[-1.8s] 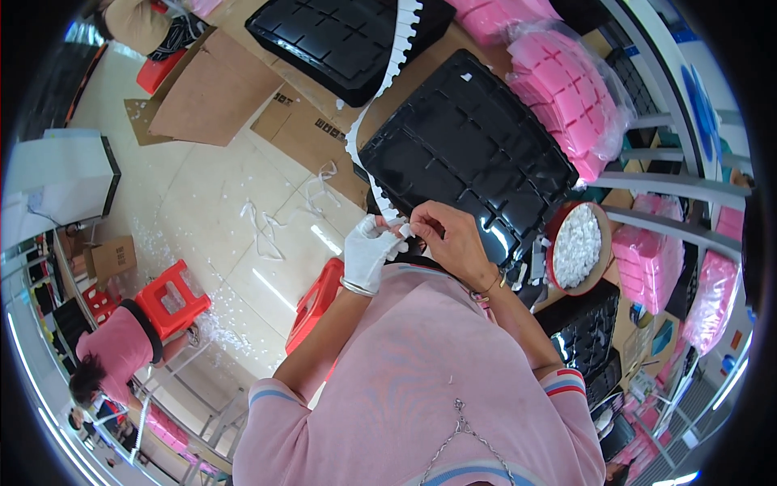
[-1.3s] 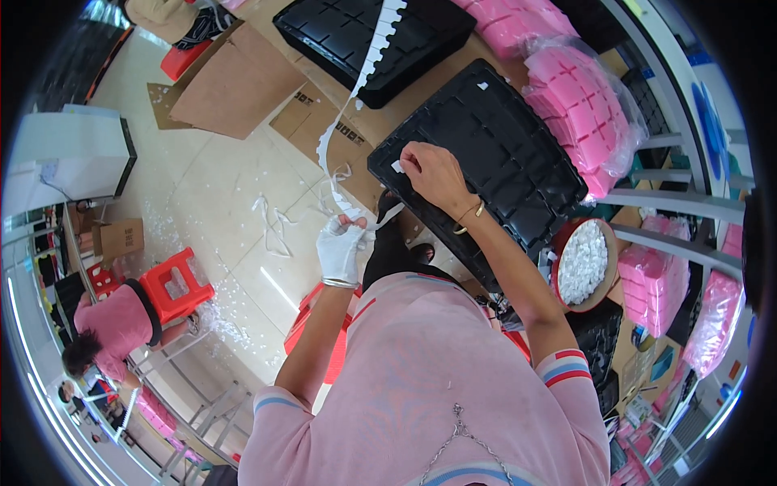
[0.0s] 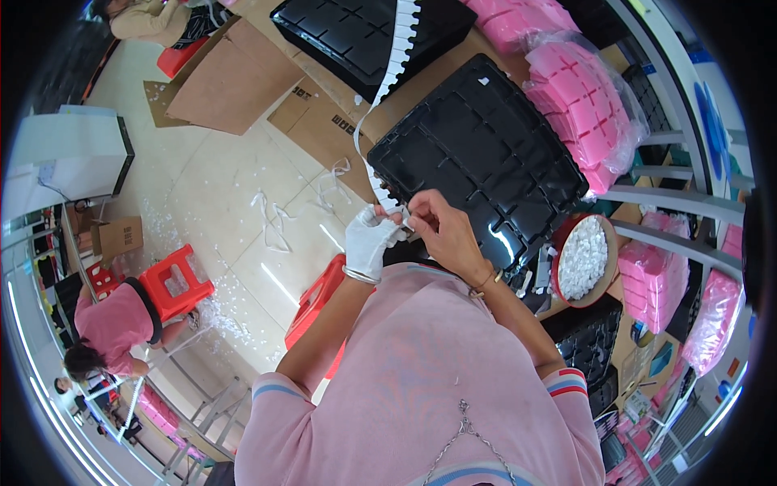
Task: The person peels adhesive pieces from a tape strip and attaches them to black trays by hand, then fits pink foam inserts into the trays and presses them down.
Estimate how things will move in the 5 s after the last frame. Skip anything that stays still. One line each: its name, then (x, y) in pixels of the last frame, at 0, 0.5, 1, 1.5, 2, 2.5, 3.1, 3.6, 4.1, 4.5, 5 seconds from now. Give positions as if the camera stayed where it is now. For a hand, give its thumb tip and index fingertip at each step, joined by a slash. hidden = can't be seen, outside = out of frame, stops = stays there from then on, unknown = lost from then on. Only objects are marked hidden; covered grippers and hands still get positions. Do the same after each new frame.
white notched adhesive tape strip: (378, 100) (408, 116) (380, 112) (386, 104) (382, 112) (401, 108) (402, 88) (421, 96) (422, 101) (436, 105) (299, 45)
small white adhesive piece: hidden hidden (497, 272) (491, 262) (487, 261) (483, 278) (554, 251) hidden hidden hidden hidden
small white adhesive piece: hidden hidden hidden hidden hidden hidden hidden hidden hidden (472, 263) (562, 200)
left hand: (395, 214)/(390, 212) (430, 236)/(428, 238) (401, 253)/(399, 249) (414, 264)/(407, 266) (442, 258)/(437, 253) (449, 257)/(445, 252) (456, 253)/(453, 245) (466, 254)/(461, 244) (460, 248)/(458, 241) (470, 252)/(467, 248) (343, 204)/(341, 202)
right hand: (414, 219)/(417, 215) (444, 244)/(446, 240) (504, 270)/(505, 266) (499, 261)/(502, 258) (493, 262)/(496, 256) (488, 273)/(490, 269) (564, 259)/(564, 257) (475, 256)/(481, 249) (480, 261)/(484, 252) (479, 262)/(483, 258) (572, 204)/(573, 201)

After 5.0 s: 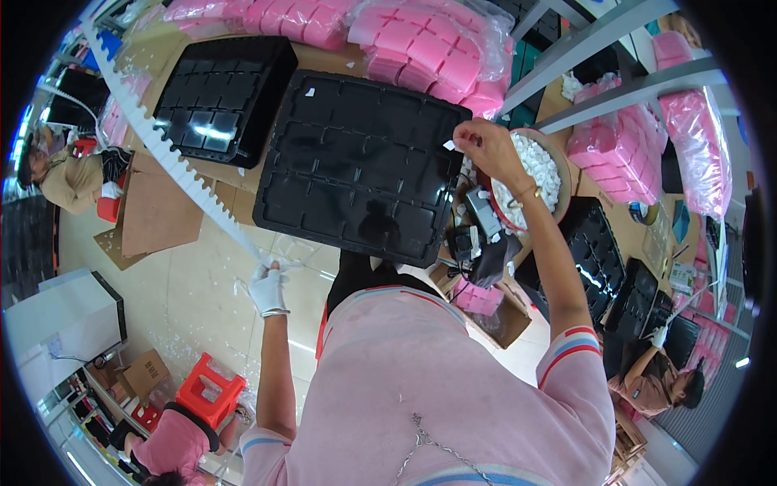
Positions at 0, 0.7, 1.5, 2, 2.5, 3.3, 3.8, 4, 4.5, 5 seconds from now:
white notched adhesive tape strip: (170, 160) (169, 131) (179, 97) (215, 71) (152, 55) stops
small white adhesive piece: (449, 145) (451, 131) (450, 143) (538, 191) hidden hidden hidden hidden hidden hidden
left hand: (277, 261)/(277, 261) (278, 245)/(277, 244) (257, 237)/(254, 225) (274, 172)/(274, 168) (308, 96)/(309, 95) (324, 95)/(316, 78) stops
right hand: (461, 142)/(461, 138) (458, 124)/(458, 122) (461, 141)/(460, 139) (532, 187)/(537, 183) (444, 163)/(454, 146) (325, 96)/(337, 79) stops

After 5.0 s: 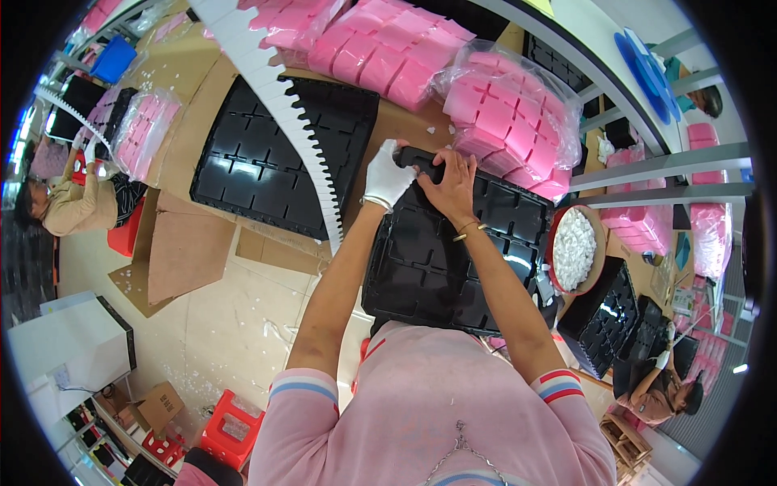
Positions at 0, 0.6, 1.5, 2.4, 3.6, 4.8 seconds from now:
pink slotted foam insert: hidden hidden hidden (497, 124) (503, 148) (465, 247)
left hand: (416, 169)/(405, 148) (412, 166)/(403, 144) (404, 175)/(405, 174) (425, 100)/(423, 87) (414, 123)/(410, 116) (375, 283)/(381, 276)
right hand: (422, 172)/(440, 159) (427, 172)/(439, 159) (446, 178)/(445, 162) (547, 184)/(551, 179) (555, 190)/(559, 185) (511, 310)/(515, 309)

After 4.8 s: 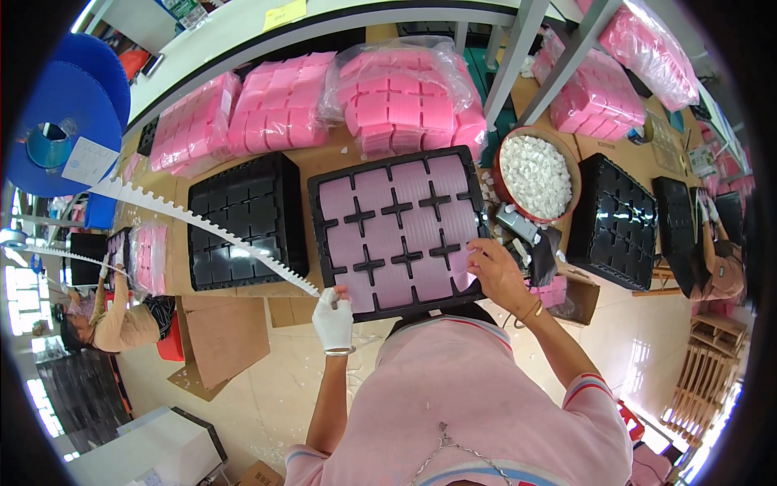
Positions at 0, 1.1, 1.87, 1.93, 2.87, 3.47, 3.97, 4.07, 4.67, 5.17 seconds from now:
left hand: (343, 298)/(345, 290) (360, 209)/(334, 187) (323, 186)/(306, 182) (322, 186)/(308, 180) (330, 199)/(306, 185) (342, 240)/(297, 223) (353, 309)/(325, 285) (353, 305)/(329, 284) (351, 296)/(320, 271) (354, 309)/(327, 269)
right hand: (474, 268)/(475, 264) (424, 199)/(440, 168) (454, 165)/(467, 161) (455, 164)/(466, 161) (457, 173)/(471, 164) (462, 224)/(495, 187) (474, 288)/(493, 242) (473, 288)/(495, 243) (474, 274)/(498, 241) (477, 287)/(493, 242)

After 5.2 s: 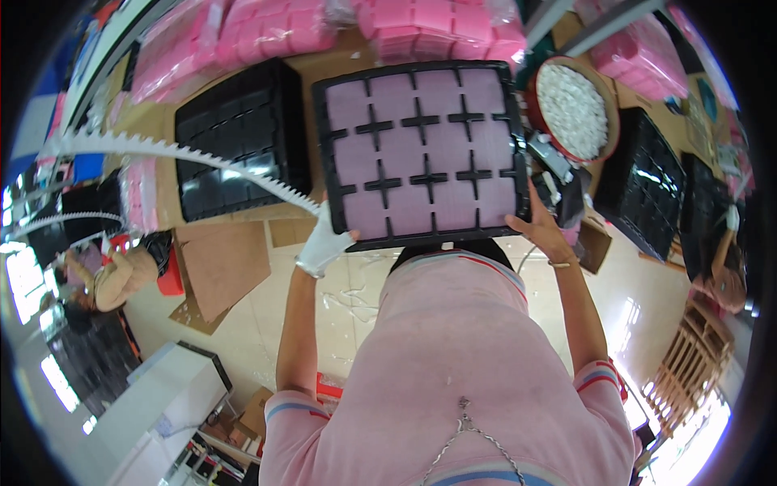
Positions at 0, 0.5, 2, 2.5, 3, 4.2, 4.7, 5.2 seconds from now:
white notched adhesive tape strip: (194, 156) (194, 156) (194, 156) (194, 156) (179, 142) (202, 182) (246, 159) (202, 193)
black plastic tray: (422, 149) (427, 147) (241, 137) stops
small white adhesive piece: hidden hidden hidden hidden hidden (350, 118) (347, 99) (348, 96)
left hand: (364, 232)/(334, 186) (390, 238)/(354, 186) (228, 195)/(225, 213) (247, 185)/(221, 211) (297, 219)/(274, 212) (348, 259)/(349, 261) (378, 276)/(375, 275) (375, 248)/(372, 242)
right hand: (505, 219)/(525, 172) (498, 214)/(537, 173) (266, 141)/(256, 112) (282, 150)/(276, 114) (294, 193)/(288, 187) (356, 113)/(355, 108) (349, 92)/(351, 89) (351, 91)/(354, 89)

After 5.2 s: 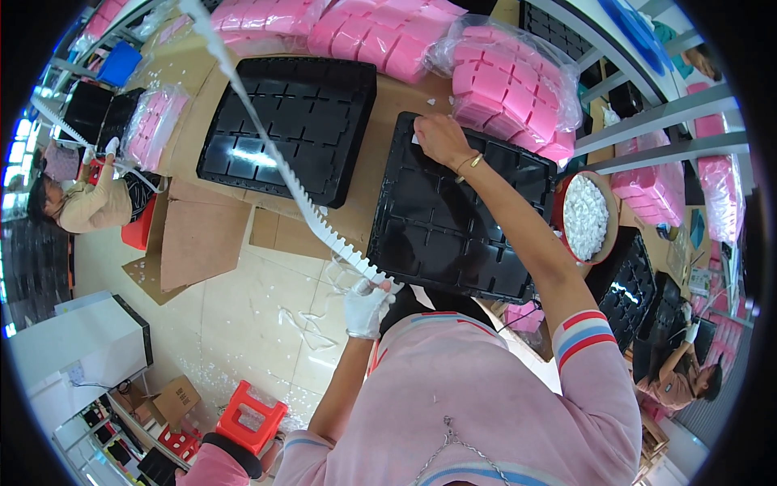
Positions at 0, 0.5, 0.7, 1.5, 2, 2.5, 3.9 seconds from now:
white notched adhesive tape strip: (277, 158) (319, 192) (333, 196) (347, 212) (385, 211) (384, 183) (370, 150)
small white adhesive piece: hidden hidden (401, 286) (396, 257) (407, 257) (573, 222) hidden
left hand: (387, 284)/(384, 278) (395, 284)/(391, 275) (397, 285)/(395, 276) (380, 298)/(379, 300) (376, 293)/(375, 286) (368, 260)/(364, 252) (387, 255)/(388, 241)
right hand: (421, 135)/(423, 135) (410, 275)/(408, 267) (408, 281)/(408, 274) (401, 250)/(404, 249) (418, 247)/(420, 243) (560, 217)/(563, 217) (404, 262)/(411, 257)

